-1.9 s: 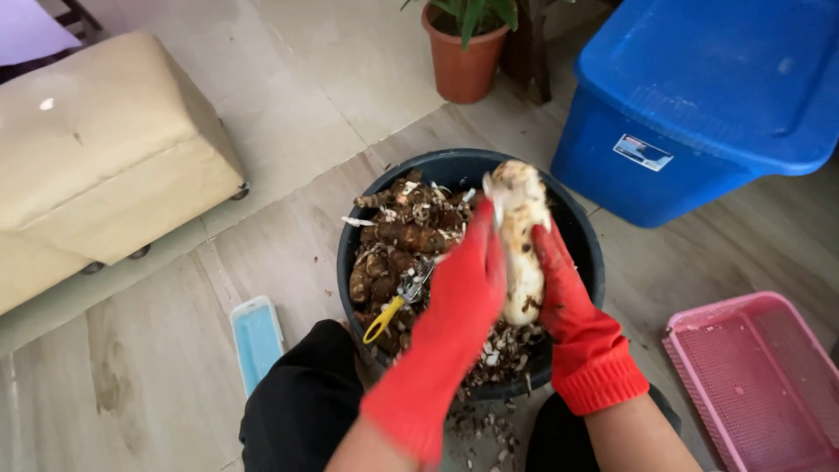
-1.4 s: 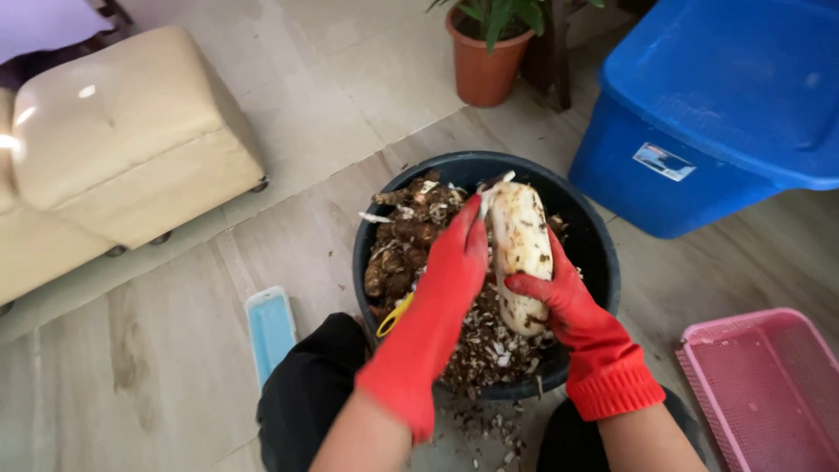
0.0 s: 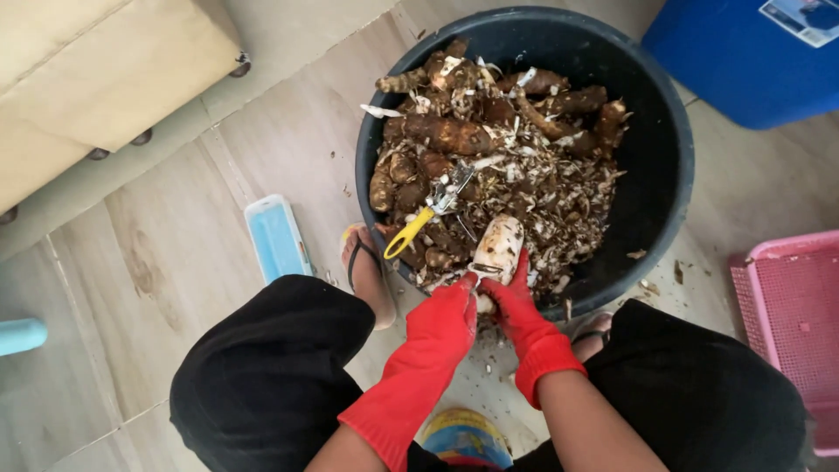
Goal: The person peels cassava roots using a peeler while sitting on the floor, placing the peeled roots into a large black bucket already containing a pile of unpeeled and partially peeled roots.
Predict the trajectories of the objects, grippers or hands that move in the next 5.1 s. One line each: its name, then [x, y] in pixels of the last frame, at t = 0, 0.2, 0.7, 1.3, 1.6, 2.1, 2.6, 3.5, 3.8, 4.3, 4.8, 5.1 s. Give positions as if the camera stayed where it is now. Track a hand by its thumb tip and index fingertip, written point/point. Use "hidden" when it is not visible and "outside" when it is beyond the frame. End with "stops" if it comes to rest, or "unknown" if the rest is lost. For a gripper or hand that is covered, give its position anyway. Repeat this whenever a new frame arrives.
peeled white cassava root: [496, 260] [505, 248] [500, 253] [498, 253] [500, 255] [502, 253] [500, 249] [501, 241] stops
silver metal peeler: [477, 275] [492, 245] [490, 215] [486, 256] [489, 219] [491, 218] [493, 228] [489, 255] [490, 245] [503, 250] [486, 266] [492, 223]
left hand: [472, 299]/[472, 277] [486, 267]/[491, 250] [484, 225]/[484, 213] [483, 275]/[481, 258] [475, 229]/[480, 223] [490, 237]/[485, 231] [483, 246]/[476, 249] [491, 283]/[489, 266] [489, 264]/[483, 255] [501, 274]/[491, 271] [490, 272]/[477, 264] [487, 241]/[487, 227]
right hand: [473, 280]/[521, 248] [479, 264]/[520, 250] [475, 270]/[521, 251] [467, 261]/[507, 244] [471, 274]/[515, 248] [477, 282]/[517, 250] [482, 270]/[525, 250] [474, 265]/[515, 254] [482, 259]/[518, 249] [479, 271]/[515, 244] stops

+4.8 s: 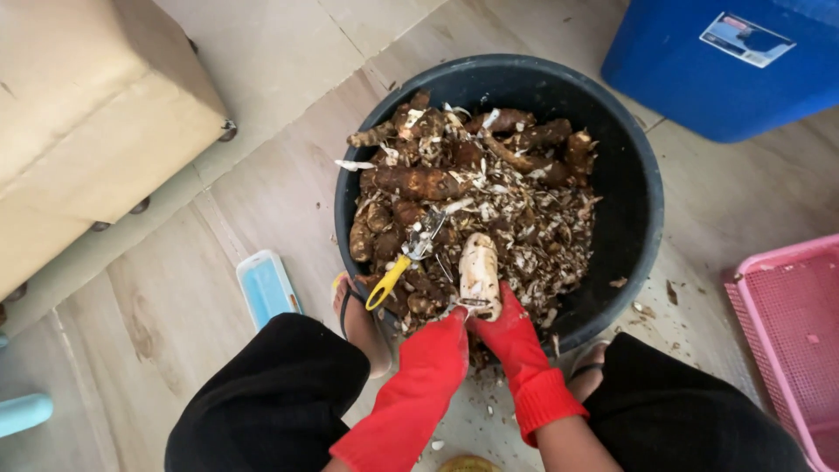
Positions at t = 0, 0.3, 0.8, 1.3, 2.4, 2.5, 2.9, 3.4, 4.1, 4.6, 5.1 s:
peeled white cassava root: [480, 277] [484, 275] [487, 275] [484, 277] [486, 282] [487, 277] [481, 275] [495, 286] [516, 270] [493, 302] [483, 306]
silver metal peeler: [467, 307] [472, 261] [474, 255] [470, 242] [479, 241] [477, 245] [466, 250] [465, 230] [460, 280] [446, 243] [462, 310]
left hand: [469, 314]/[459, 304] [467, 280]/[468, 265] [466, 274]/[467, 259] [457, 258]/[463, 251] [467, 248]/[465, 241] [471, 271]/[469, 261] [456, 251]/[454, 247] [457, 230]/[463, 228] [446, 253]/[459, 246] [453, 250]/[443, 240] [455, 343]/[456, 309]
right hand: [463, 317]/[491, 284] [467, 314]/[499, 282] [466, 314]/[498, 284] [462, 318]/[498, 289] [463, 320]/[497, 292] [467, 316]/[496, 288] [459, 301]/[492, 281] [499, 336]/[516, 291] [584, 264]/[536, 239] [466, 323]/[492, 280] [451, 323]/[502, 286]

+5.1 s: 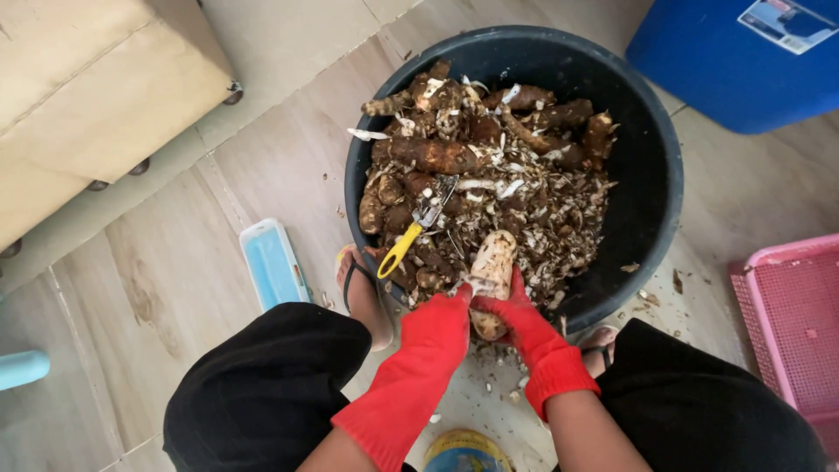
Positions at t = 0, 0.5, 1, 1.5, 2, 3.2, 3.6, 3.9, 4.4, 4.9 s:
peeled white cassava root: [492, 283] [487, 282] [494, 272] [493, 274] [497, 269] [494, 269] [507, 264] [528, 262] [531, 255] [531, 256]
silver metal peeler: [472, 286] [480, 237] [488, 226] [490, 225] [479, 258] [488, 218] [481, 234] [508, 268] [518, 226] [517, 239]
left hand: [464, 317]/[466, 285] [466, 251]/[466, 244] [487, 238]/[473, 226] [486, 232]/[477, 232] [475, 280]/[471, 277] [478, 222]/[474, 219] [480, 250]/[474, 242] [500, 288]/[500, 274] [510, 239]/[508, 228] [511, 247]/[509, 239]
right hand: [459, 298]/[511, 265] [458, 298]/[503, 266] [456, 303]/[517, 257] [492, 270]/[516, 275] [465, 266]/[499, 249] [480, 262]/[501, 264] [482, 271]/[510, 267] [498, 281]/[544, 277] [498, 275]/[555, 268] [503, 271]/[552, 265]

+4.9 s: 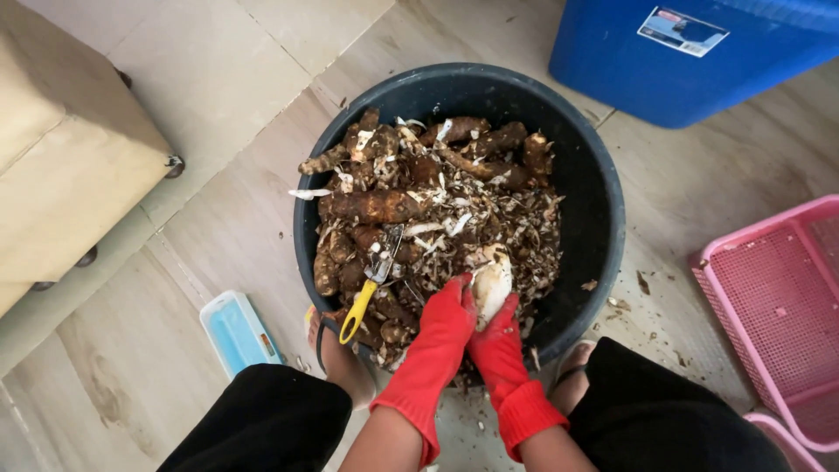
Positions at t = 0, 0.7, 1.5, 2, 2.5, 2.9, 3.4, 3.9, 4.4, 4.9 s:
peeled white cassava root: [490, 291] [467, 308] [461, 308] [464, 308] [463, 306] [461, 302] [459, 308] [490, 302] [484, 297] [518, 318]
silver metal peeler: [472, 279] [443, 298] [438, 277] [443, 274] [447, 268] [445, 267] [432, 280] [418, 293] [427, 344] [427, 344]
yellow-handled peeler: [371, 286] [371, 286] [371, 286] [371, 286] [371, 286] [371, 286] [371, 286] [371, 286] [384, 263] [427, 320]
left hand: [466, 290]/[465, 279] [447, 319]/[445, 300] [427, 287]/[431, 274] [444, 289]/[438, 273] [446, 290]/[441, 278] [448, 291]/[441, 281] [445, 275]/[438, 263] [433, 317]/[431, 299] [392, 271]/[370, 246] [433, 297]/[450, 220]
right hand: [464, 313]/[514, 296] [442, 316]/[479, 282] [431, 311]/[473, 278] [434, 309]/[473, 277] [435, 310]/[475, 280] [438, 316]/[478, 281] [440, 318]/[480, 286] [481, 286]/[486, 288] [468, 294]/[486, 267] [441, 328]/[506, 208]

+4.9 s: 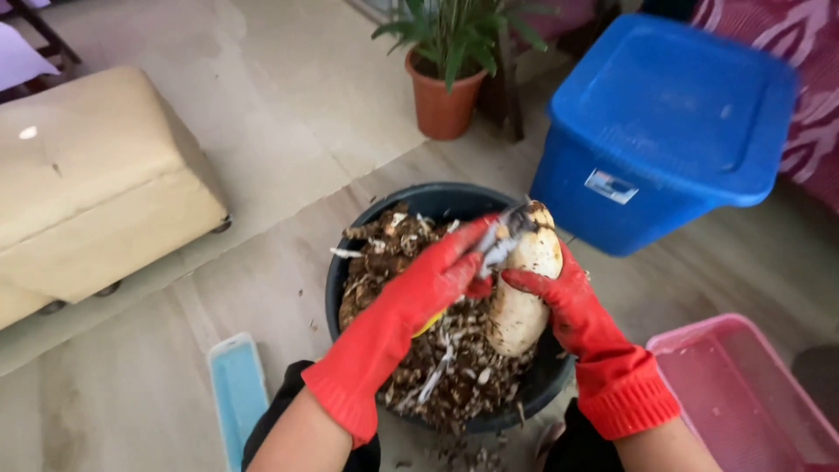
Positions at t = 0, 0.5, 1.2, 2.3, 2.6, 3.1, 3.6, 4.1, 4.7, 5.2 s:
peeled white cassava root: [524, 281] [535, 271] [522, 290] [507, 298] [509, 293] [510, 271] [510, 271] [504, 271] [505, 254] [499, 265]
yellow-handled peeler: [477, 266] [496, 267] [490, 262] [471, 263] [472, 264] [469, 256] [464, 251] [462, 259] [492, 289] [485, 282]
left hand: [483, 249]/[493, 216] [524, 301]/[501, 210] [514, 279]/[495, 212] [486, 278]/[476, 219] [488, 277]/[475, 218] [489, 272]/[484, 222] [481, 256]/[479, 227] [477, 268]/[468, 253] [508, 300]/[470, 238] [499, 295]/[465, 231]
right hand: [484, 274]/[517, 225] [505, 285]/[535, 214] [485, 300]/[517, 244] [459, 312]/[483, 247] [484, 311]/[492, 259] [475, 307]/[506, 238] [490, 294]/[511, 227] [499, 292]/[505, 237] [503, 288]/[519, 225] [485, 301]/[502, 237]

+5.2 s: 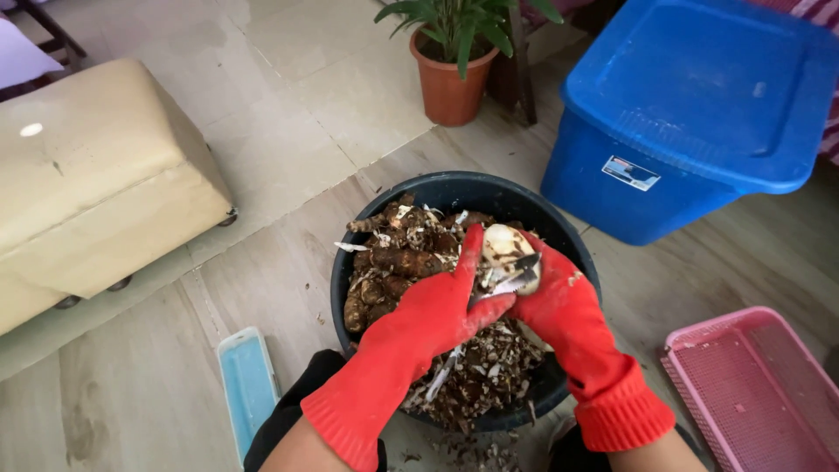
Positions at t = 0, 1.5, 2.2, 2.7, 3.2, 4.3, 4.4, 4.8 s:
peeled white cassava root: [509, 265] [501, 260] [496, 265] [503, 270] [512, 261] [516, 287] [515, 292] [509, 301]
yellow-handled peeler: [493, 286] [490, 280] [481, 280] [467, 267] [453, 274] [493, 278] [495, 276] [487, 257]
left hand: [508, 301]/[471, 230] [517, 296]/[468, 242] [505, 294]/[458, 244] [486, 274]/[456, 247] [480, 272]/[474, 244] [514, 301]/[497, 224] [516, 296]/[500, 221] [503, 280]/[498, 214]
right hand: [493, 304]/[512, 235] [506, 294]/[521, 232] [502, 294]/[510, 234] [501, 284]/[506, 236] [503, 286]/[513, 228] [486, 306]/[504, 238] [490, 301]/[500, 239] [501, 300]/[497, 257]

